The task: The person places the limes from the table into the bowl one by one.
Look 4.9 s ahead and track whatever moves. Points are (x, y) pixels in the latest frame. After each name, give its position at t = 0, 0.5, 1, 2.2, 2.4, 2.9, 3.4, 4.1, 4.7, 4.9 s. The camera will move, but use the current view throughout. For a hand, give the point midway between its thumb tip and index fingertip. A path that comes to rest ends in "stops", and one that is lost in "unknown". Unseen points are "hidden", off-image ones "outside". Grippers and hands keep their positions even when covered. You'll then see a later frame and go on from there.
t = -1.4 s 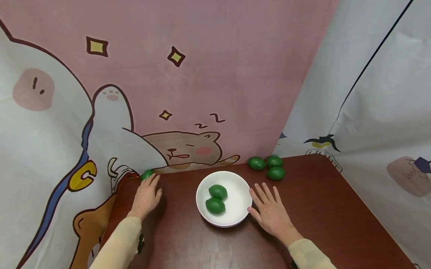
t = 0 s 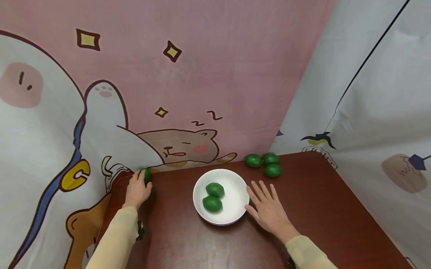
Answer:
green lime: (145, 176) (145, 175) (146, 176) (151, 180) (151, 182) (153, 185) (155, 189) (158, 193) (162, 197) (164, 199)
left hand: (151, 176) (151, 175) (151, 177) (154, 181) (155, 182) (157, 185) (158, 188) (163, 193) (168, 198) (170, 199)

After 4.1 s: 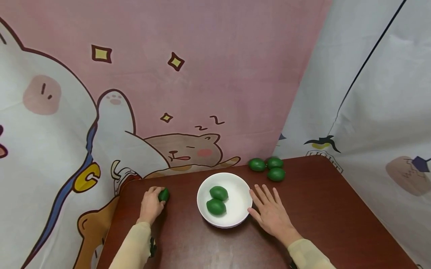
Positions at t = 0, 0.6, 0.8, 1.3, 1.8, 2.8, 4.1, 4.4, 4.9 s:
green lime: (164, 195) (167, 199) (168, 201) (172, 205) (173, 205) (178, 198) (189, 195) (192, 195) (198, 194)
left hand: (168, 195) (173, 200) (174, 201) (178, 205) (178, 205) (185, 198) (195, 195) (199, 195) (204, 195)

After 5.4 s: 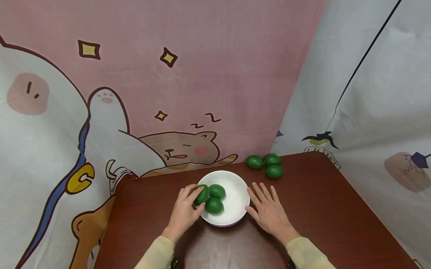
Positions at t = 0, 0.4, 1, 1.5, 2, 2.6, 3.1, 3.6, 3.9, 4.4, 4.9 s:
green lime: (201, 195) (208, 198) (213, 204) (217, 207) (221, 212) (222, 214) (222, 215) stops
left hand: (208, 196) (215, 200) (221, 205) (225, 209) (228, 213) (229, 215) (229, 216) (228, 216) (227, 216) (227, 213) (223, 206)

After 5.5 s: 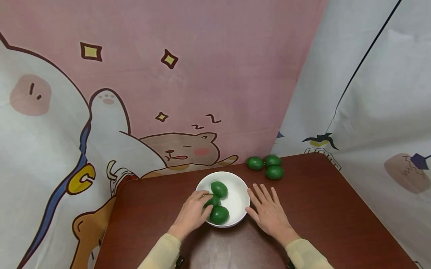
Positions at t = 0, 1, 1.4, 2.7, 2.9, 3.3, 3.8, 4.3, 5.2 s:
left hand: (217, 201) (206, 194) (202, 195) (202, 199) (202, 200) unknown

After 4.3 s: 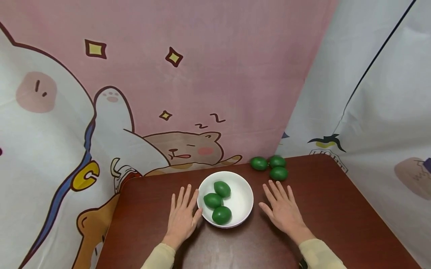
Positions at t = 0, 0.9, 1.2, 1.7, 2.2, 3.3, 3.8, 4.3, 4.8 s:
right hand: (267, 195) (275, 188) (278, 184) (283, 177) (284, 173) (282, 174) (282, 175) (284, 177) (286, 179)

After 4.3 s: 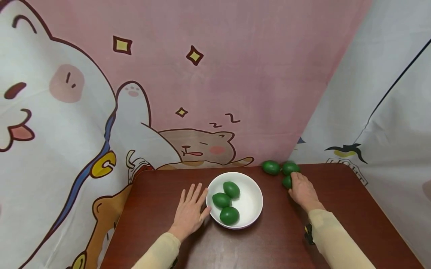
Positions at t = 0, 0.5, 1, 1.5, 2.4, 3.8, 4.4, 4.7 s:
green lime: (289, 182) (290, 184) (290, 186) (287, 185) (281, 186) (271, 188) (265, 188) (264, 188)
right hand: (296, 183) (298, 185) (297, 186) (292, 186) (286, 186) (277, 187) (271, 188) (269, 188)

